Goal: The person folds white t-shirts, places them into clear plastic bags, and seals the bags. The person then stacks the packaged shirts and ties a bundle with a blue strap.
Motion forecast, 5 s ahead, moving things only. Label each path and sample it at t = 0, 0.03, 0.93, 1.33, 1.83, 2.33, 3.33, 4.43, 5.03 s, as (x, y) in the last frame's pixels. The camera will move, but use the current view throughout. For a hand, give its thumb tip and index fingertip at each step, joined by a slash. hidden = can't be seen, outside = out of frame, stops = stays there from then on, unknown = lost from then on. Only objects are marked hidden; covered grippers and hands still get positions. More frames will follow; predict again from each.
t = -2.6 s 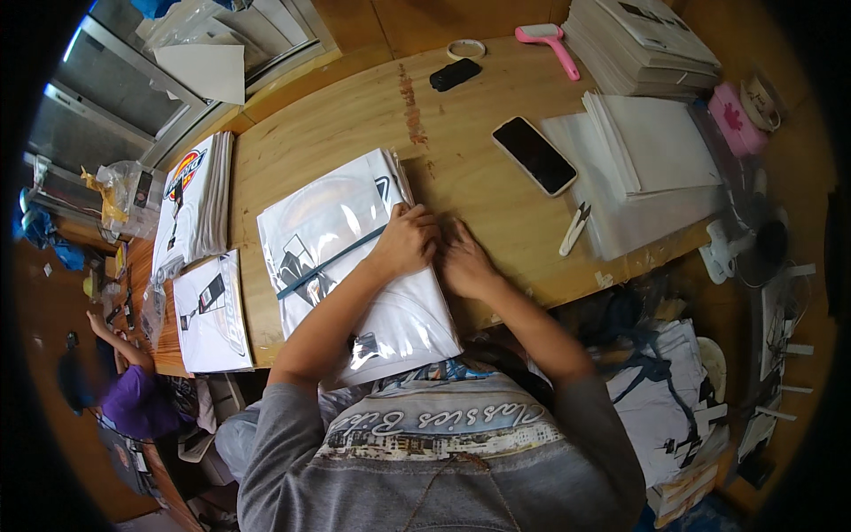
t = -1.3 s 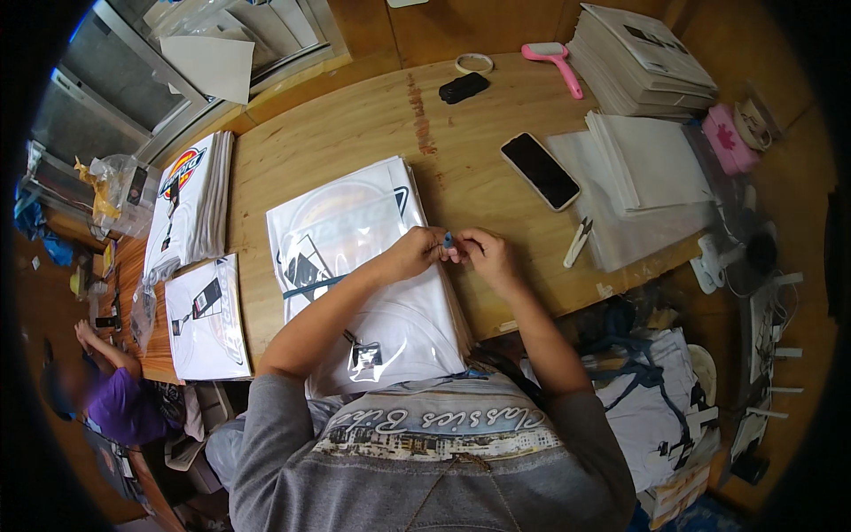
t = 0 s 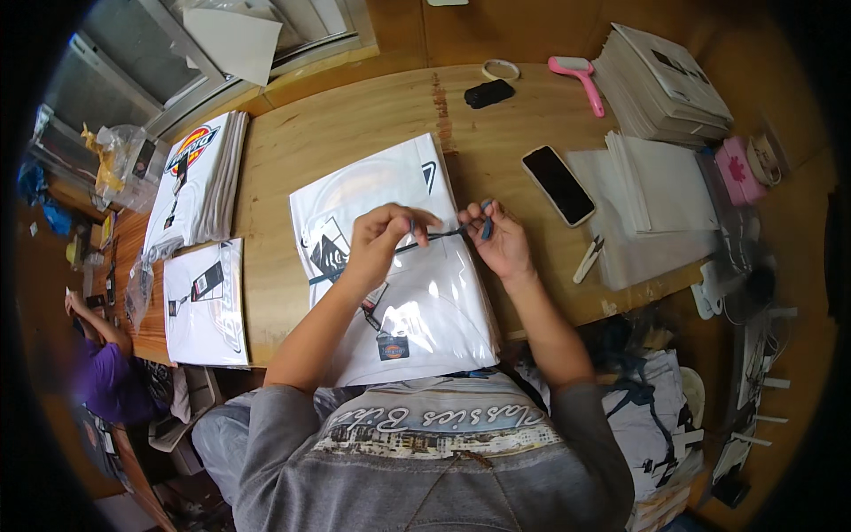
blue fabric strap: (439, 235) (443, 234) (382, 259) (386, 257) (388, 254) (391, 252) (375, 263) (382, 259) (378, 251)
left hand: (411, 223)/(413, 237) (406, 217)/(412, 232) (476, 246)/(467, 239) (470, 220)/(470, 211) (454, 208)/(451, 212) (452, 209)/(449, 213) (466, 224)/(451, 218) (477, 232)/(470, 231) (493, 247)/(492, 242)
right hand: (498, 202)/(492, 214) (499, 200)/(492, 212) (473, 247)/(477, 249) (486, 220)/(477, 218) (500, 206)/(503, 210) (513, 201)/(512, 212) (467, 236)/(466, 232) (477, 230)/(475, 207) (507, 231)/(503, 228)

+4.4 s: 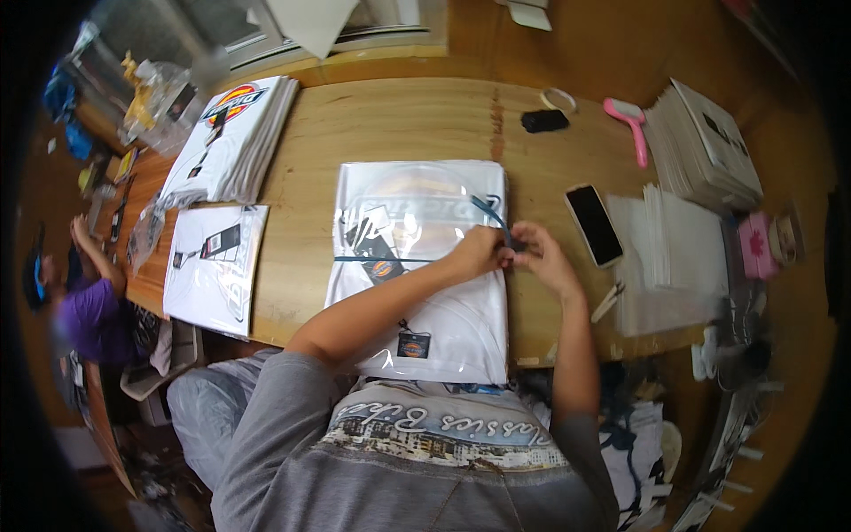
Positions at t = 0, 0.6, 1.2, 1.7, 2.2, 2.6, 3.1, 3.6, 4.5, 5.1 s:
stack of bagged white t-shirts: (419, 266) (419, 266) (419, 266) (419, 266) (418, 253) (413, 194) (399, 269) (395, 280) (445, 332) (468, 521)
blue fabric strap: (412, 261) (407, 251) (424, 251) (414, 244) (459, 231) (466, 235) (426, 293) (408, 287) (420, 318) (434, 515)
left hand: (511, 254)/(504, 252) (523, 272)/(523, 267) (526, 276)/(522, 268) (480, 249)/(478, 242) (374, 213)/(357, 204) (339, 204)/(300, 160) (418, 206)/(409, 175) (284, 278)/(298, 280) (347, 257)/(355, 249) (498, 483)/(532, 456)
right hand: (513, 252)/(515, 230) (539, 259)/(535, 255) (532, 254)/(533, 247) (535, 244)/(533, 243) (510, 216)/(520, 192) (556, 214)/(590, 183) (492, 373)/(480, 359) (517, 208)/(506, 195) (484, 366)/(510, 337) outside

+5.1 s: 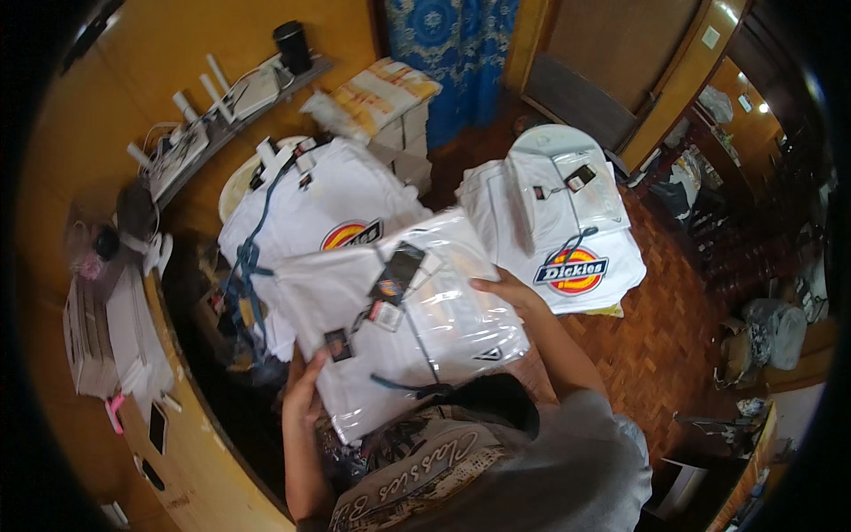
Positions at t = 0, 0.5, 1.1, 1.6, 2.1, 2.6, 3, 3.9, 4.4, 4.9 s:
stack of bagged white t-shirts: (399, 319) (569, 203) (516, 224) hidden hidden hidden hidden hidden hidden hidden
blue fabric strap: (423, 348) (555, 221) hidden hidden hidden hidden hidden hidden hidden hidden
left hand: (318, 356)/(302, 331) (471, 191)/(440, 135) (394, 354)/(368, 336) (384, 421)/(350, 419) outside outside outside outside outside outside
right hand: (469, 288)/(469, 273) (598, 256)/(594, 260) (593, 202)/(621, 212) (388, 309)/(369, 313) (308, 517)/(312, 519) outside outside outside outside outside

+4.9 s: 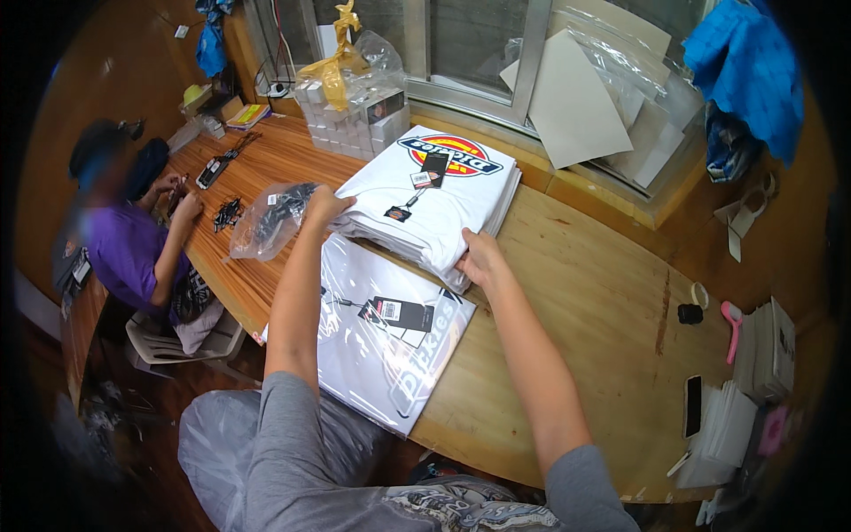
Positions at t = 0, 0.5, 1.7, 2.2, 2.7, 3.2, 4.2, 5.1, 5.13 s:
folded white Dickies t-shirt with tags: (423, 189) (425, 184) (605, 416) (598, 412) (601, 406) (596, 403) (612, 413) stops
left hand: (351, 199)/(332, 200) (352, 182)/(331, 172) (562, 391)/(552, 388) (579, 375)/(573, 365) (582, 378)/(590, 361) (581, 375)/(585, 349) (537, 449)/(532, 421) (539, 455)/(553, 436) (538, 454)/(556, 437)
right hand: (459, 226)/(455, 224) (463, 230)/(464, 214) (657, 415)/(660, 410) (652, 407)/(650, 401) (652, 394)/(646, 385) (651, 386)/(649, 381) (634, 467)/(655, 441) (628, 471)/(643, 451) (628, 471)/(643, 451)

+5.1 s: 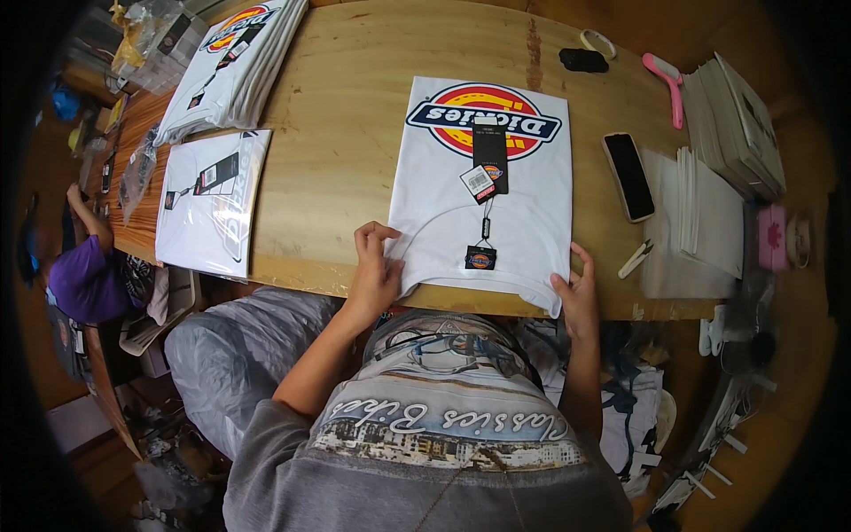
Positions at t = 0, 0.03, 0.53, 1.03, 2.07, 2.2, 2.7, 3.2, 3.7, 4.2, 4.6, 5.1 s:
translucent tissue paper sheet: hidden hidden hidden hidden hidden hidden (722, 222) (718, 216) (695, 174) (494, 91) (500, 114) (494, 88)
left hand: (395, 263)/(394, 234) (393, 262)/(398, 235) (385, 282)/(382, 261) (372, 241)/(366, 238) (446, 221)/(449, 196) (467, 199)/(466, 170) (487, 213)/(480, 144) (481, 211)/(477, 170) (493, 227)/(487, 210) (473, 162)/(462, 148) (447, 157)/(443, 127) (446, 161)/(442, 128)
right hand: (552, 275)/(572, 246) (552, 275)/(571, 246) (562, 279)/(578, 254) (563, 280)/(577, 256) (535, 211)/(545, 188) (514, 189)/(521, 167) (702, 217)/(701, 217) (683, 212)/(685, 214) (628, 151)/(631, 146) (517, 199)/(513, 191) (526, 199)/(521, 192) (536, 206)/(530, 196)

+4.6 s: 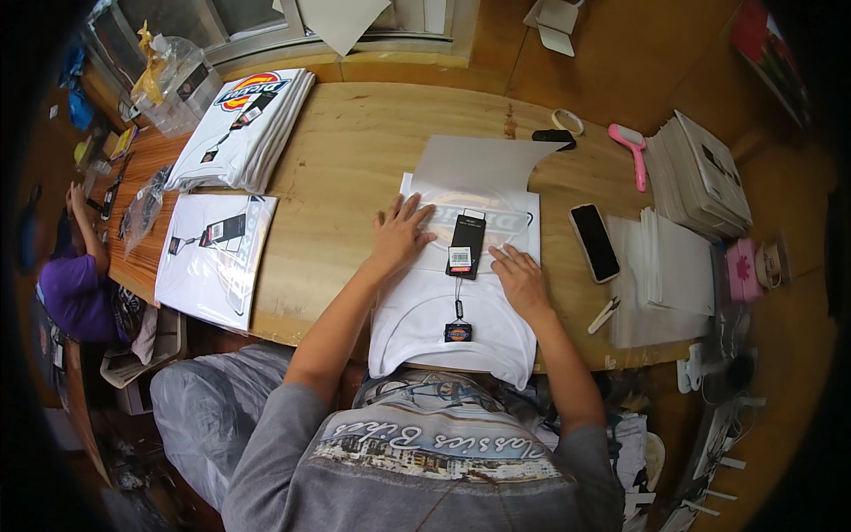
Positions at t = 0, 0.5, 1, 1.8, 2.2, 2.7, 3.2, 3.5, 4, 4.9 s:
translucent tissue paper sheet: (479, 197) (474, 174) (470, 197) (467, 170) (466, 186) (468, 210) (466, 216) (465, 211) stops
black smartphone in beige case: (594, 242) (594, 242) (591, 238) (469, 252) stops
white thread snips: (604, 314) (604, 314) (604, 314) (604, 314) (604, 314) (604, 314) (604, 314) (604, 314) (604, 314) (591, 285)
left hand: (432, 235)/(429, 208) (431, 240)/(428, 210) (431, 242)/(429, 212) (451, 192)/(451, 183) (433, 194)/(423, 184) (393, 241)/(405, 238) (389, 254)/(384, 254) (395, 252)/(399, 247) (364, 295)/(347, 268) (375, 352)/(368, 313)
right hand: (502, 272)/(497, 265) (511, 277)/(505, 269) (581, 245)/(603, 214) (473, 203)/(469, 188) (511, 203)/(511, 195) (539, 248)/(520, 233) (531, 272)/(538, 262) (531, 267)/(530, 254) (533, 306)/(552, 282) (576, 302)/(584, 287)

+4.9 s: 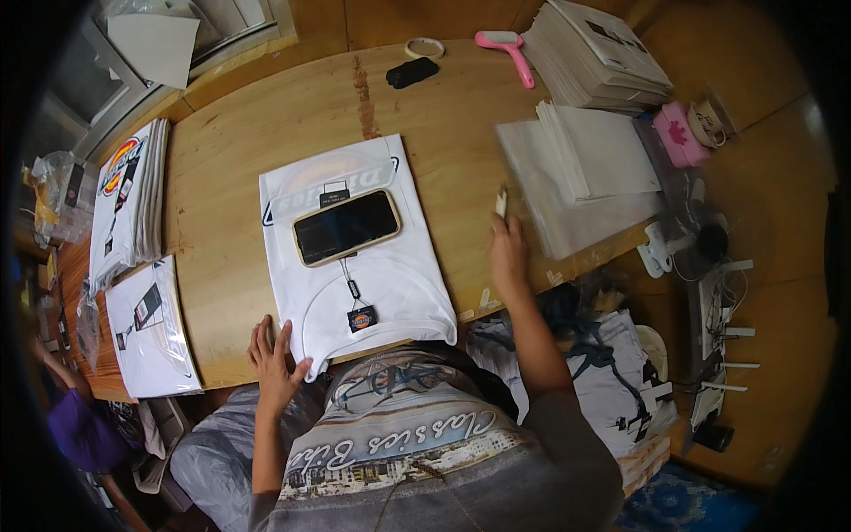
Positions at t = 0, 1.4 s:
white thread snips: (501, 205) (468, 45)
clear plastic bag: (539, 199) (540, 180)
left hand: (309, 360)/(287, 326) (361, 316)/(365, 286)
right hand: (494, 227)/(498, 209) (561, 150)/(562, 149)

